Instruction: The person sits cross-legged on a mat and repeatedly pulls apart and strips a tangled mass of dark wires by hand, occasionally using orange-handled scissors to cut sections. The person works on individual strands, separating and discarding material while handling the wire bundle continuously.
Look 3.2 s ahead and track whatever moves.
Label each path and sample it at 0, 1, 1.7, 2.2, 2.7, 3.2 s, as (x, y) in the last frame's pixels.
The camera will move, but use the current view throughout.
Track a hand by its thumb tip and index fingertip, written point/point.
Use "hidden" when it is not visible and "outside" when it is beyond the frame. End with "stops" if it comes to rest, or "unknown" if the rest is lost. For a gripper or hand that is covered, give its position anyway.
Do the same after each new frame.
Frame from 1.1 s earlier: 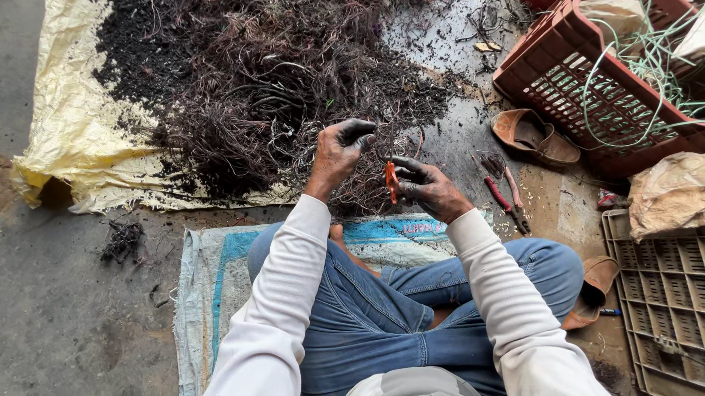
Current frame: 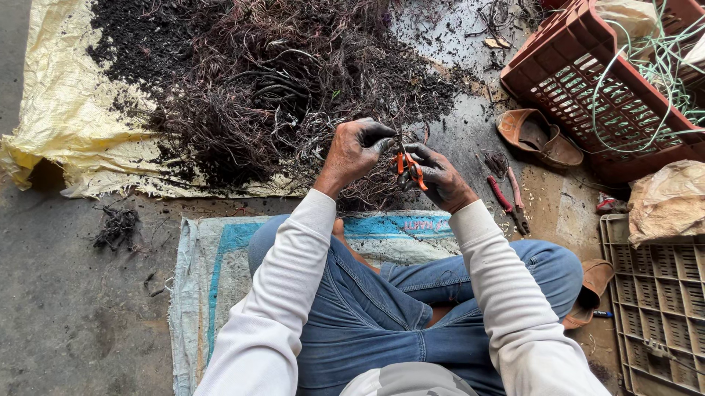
orange-handled scissors: (405, 162) (409, 161) (403, 225) stops
thin dark wire strand: (398, 132) (397, 134) (282, 116) (321, 113) (462, 70) (432, 98)
left hand: (388, 141)/(393, 134) (380, 137)/(391, 133) (284, 115)/(294, 117) (271, 111)/(279, 108) (318, 101)/(291, 81) (409, 141)/(421, 135)
right hand: (415, 168)/(399, 148) (410, 163)/(403, 152) (402, 194)/(390, 187) (338, 121)/(336, 113) (487, 49)/(492, 44) (456, 52)/(461, 49)

